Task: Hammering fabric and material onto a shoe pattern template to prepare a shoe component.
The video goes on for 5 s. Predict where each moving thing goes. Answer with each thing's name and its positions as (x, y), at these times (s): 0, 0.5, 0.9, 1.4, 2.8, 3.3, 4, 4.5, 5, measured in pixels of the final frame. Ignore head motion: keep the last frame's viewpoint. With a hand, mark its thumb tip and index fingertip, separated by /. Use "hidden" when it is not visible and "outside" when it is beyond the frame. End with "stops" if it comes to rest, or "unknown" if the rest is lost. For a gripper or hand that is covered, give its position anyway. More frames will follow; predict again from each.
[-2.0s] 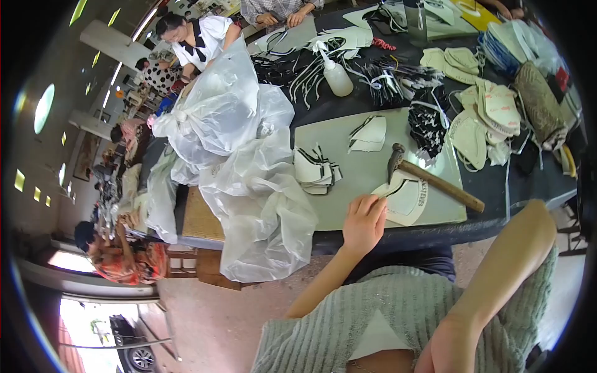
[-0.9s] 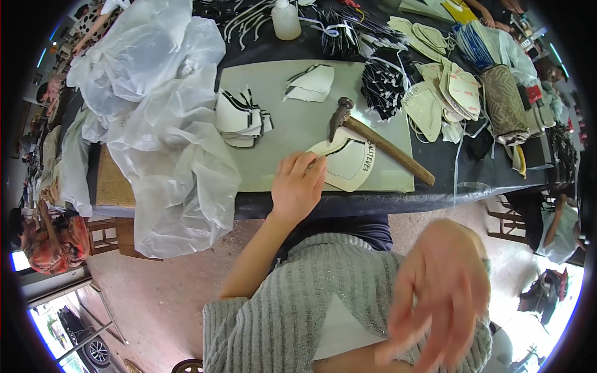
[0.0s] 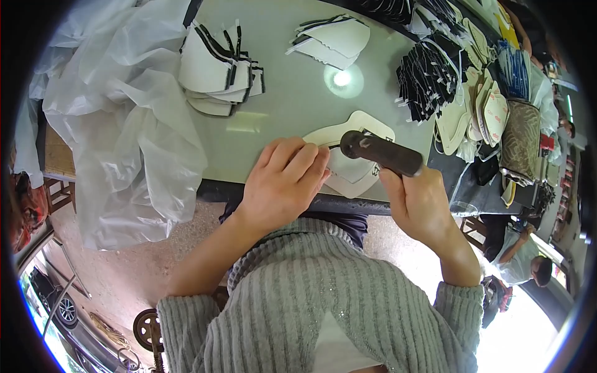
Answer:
wooden-handled hammer: (387, 156) (362, 154) (368, 149) (353, 154) (365, 155) (356, 176) (376, 142) (377, 137) (374, 131)
cream shoe pattern template: (353, 160) (350, 159) (350, 158) (349, 158) (344, 173) (329, 181) (327, 164) (333, 150) (333, 150)
white fabric piece with black trim: (349, 165) (346, 167) (347, 164) (344, 169) (343, 175) (327, 183) (324, 165) (327, 149) (323, 143)
left hand: (320, 173)/(326, 151) (319, 171)/(322, 150) (313, 169)/(319, 154) (314, 171)/(317, 155) (303, 163)/(297, 137) (296, 146)/(313, 122) (316, 174)/(303, 153) (328, 171)/(312, 147) (327, 156)/(314, 131)
right hand: (384, 171)/(392, 160) (361, 168)/(382, 167) (364, 167)/(384, 165) (357, 169)/(380, 166) (373, 170)/(384, 163) (365, 182)/(374, 175) (370, 144)/(357, 153) (372, 139)/(359, 144) (370, 134)/(358, 140)

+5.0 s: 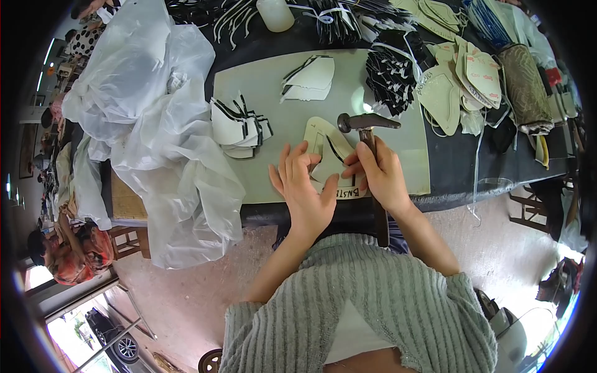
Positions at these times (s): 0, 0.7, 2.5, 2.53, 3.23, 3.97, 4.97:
wooden-handled hammer: (368, 140) (366, 141) (377, 152) (377, 152) (373, 149) (353, 149) (368, 182)
cream shoe pattern template: (332, 160) (332, 160) (332, 160) (332, 160) (332, 160) (332, 160) (328, 183)
white fabric piece with black trim: (330, 163) (219, 133) stops
white fabric piece with black trim: (312, 75) (312, 75) (331, 165) (331, 165) (331, 166) (328, 166) (330, 184)
left hand: (334, 173)/(316, 155) (294, 87)/(279, 69) (331, 175)/(329, 168) (330, 175)/(328, 168) (329, 176)/(324, 169) (320, 170)/(298, 170) (323, 191)/(306, 192)
right hand: (360, 143)/(356, 152) (356, 143)/(355, 155) (364, 168)/(373, 167) (364, 168)/(374, 168) (360, 166)/(370, 166) (352, 176)/(366, 161) (373, 188)/(391, 184)

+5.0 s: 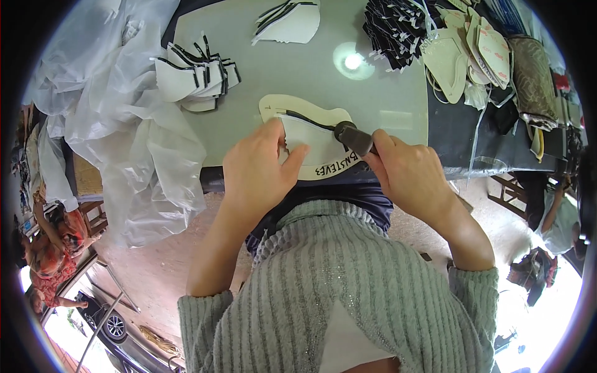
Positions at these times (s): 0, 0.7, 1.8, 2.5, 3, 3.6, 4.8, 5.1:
wooden-handled hammer: (359, 142) (366, 112) (360, 114) (359, 122) (366, 120) (351, 119) (374, 115) (344, 123)
cream shoe pattern template: (310, 140) (328, 140) (326, 139) (327, 142) (325, 142) (321, 142) (330, 133) (329, 135)
white fabric piece with black trim: (311, 141) (328, 137) (328, 137) (327, 140) (326, 140) (320, 143) (326, 135) (325, 139)
left hand: (302, 149)/(281, 150) (316, 122)/(313, 117) (311, 134)/(321, 121) (306, 136)/(317, 122) (301, 141)/(313, 126) (292, 140)/(304, 127) stops
right hand: (366, 149)/(387, 147) (367, 129)/(391, 129) (361, 132)/(388, 130) (359, 135)/(384, 133) (357, 135)/(381, 131) (354, 137)/(379, 131) (350, 132)/(374, 128) (344, 135)/(368, 130)

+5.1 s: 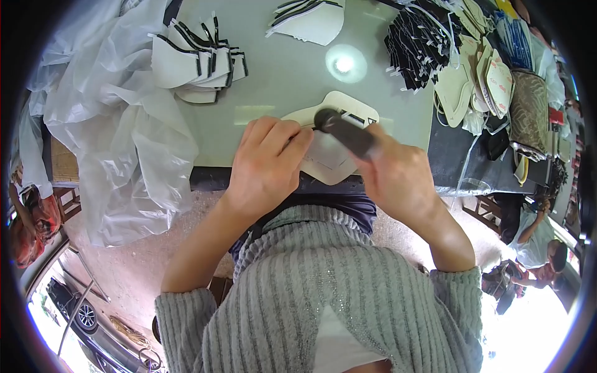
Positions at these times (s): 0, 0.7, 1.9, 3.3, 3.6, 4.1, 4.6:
wooden-handled hammer: (351, 136) (335, 138) (328, 135) (344, 122) (343, 136) (326, 131) (336, 129)
left hand: (296, 148)/(306, 133) (291, 147)/(298, 131) (290, 152)/(294, 140) (286, 148)/(289, 139) (288, 155)/(292, 141) (290, 153)/(288, 143) (293, 153)/(274, 145)
right hand: (350, 149)/(373, 147) (339, 154)/(364, 153) (335, 151)/(362, 150) (344, 139)/(367, 141) (337, 150)/(363, 149) (327, 147)/(356, 143) (323, 149)/(352, 142)

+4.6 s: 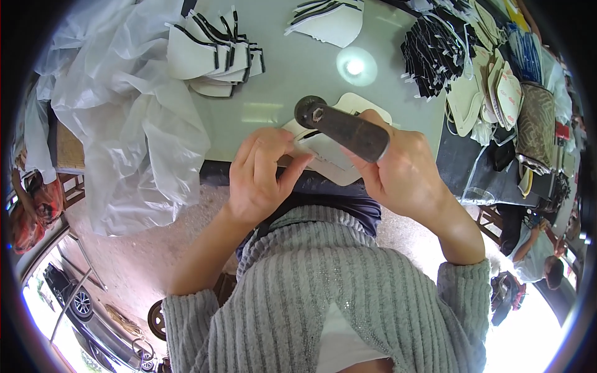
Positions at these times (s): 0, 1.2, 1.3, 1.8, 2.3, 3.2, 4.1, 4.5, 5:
wooden-handled hammer: (349, 131) (344, 124) (342, 122) (339, 138) (350, 132) (352, 125) (333, 137) (339, 129) (347, 125)
cream shoe pattern template: (340, 145) (327, 149) (327, 148) (341, 145) (335, 150) stops
white fabric piece with black trim: (332, 151) (313, 146) (313, 144) (332, 150) (332, 155) stops
left hand: (305, 153)/(287, 144) (288, 129)/(283, 128) (288, 126)/(284, 125) (301, 130)/(300, 126) (285, 153)/(301, 137) (296, 146)/(301, 133) (291, 153)/(300, 138) stops
right hand: (335, 151)/(363, 145) (341, 138)/(355, 137) (339, 135)/(353, 135) (342, 155)/(362, 151) (350, 151)/(372, 153) (351, 146)/(375, 148) (341, 147)/(368, 145) (344, 148)/(369, 145) unknown

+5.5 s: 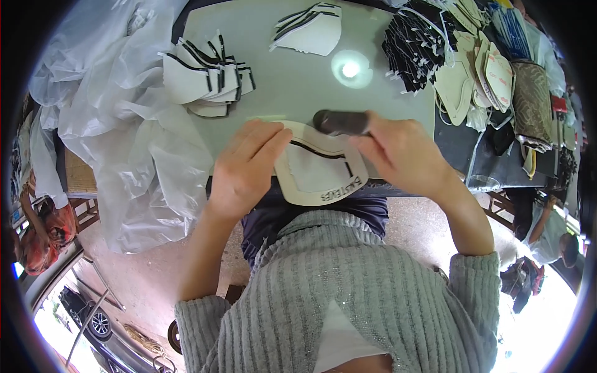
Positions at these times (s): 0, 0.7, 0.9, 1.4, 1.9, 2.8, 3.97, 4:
wooden-handled hammer: (347, 123) (362, 166) (355, 142) (293, 134) (321, 99) (299, 82) (355, 75) (349, 75)
cream shoe pattern template: (319, 166) (317, 170) (316, 167) (303, 173) (298, 125) stops
white fabric piece with black trim: (318, 169) (317, 171) (314, 167) (292, 173) (287, 130) (246, 111) (126, 115) (127, 117)
left hand: (278, 149)/(284, 134) (266, 137)/(271, 117) (265, 141)/(268, 124) (260, 131)/(265, 109) (273, 137)/(261, 112) (229, 106)/(219, 95) (124, 121)/(131, 115) (127, 122)/(133, 114)
right hand: (356, 146)/(369, 137) (367, 177)/(388, 173) (352, 162)/(375, 156) (303, 148)/(322, 142) (316, 100)/(310, 114) (281, 104)/(299, 92) (340, 86)/(340, 86) (338, 86)/(336, 85)

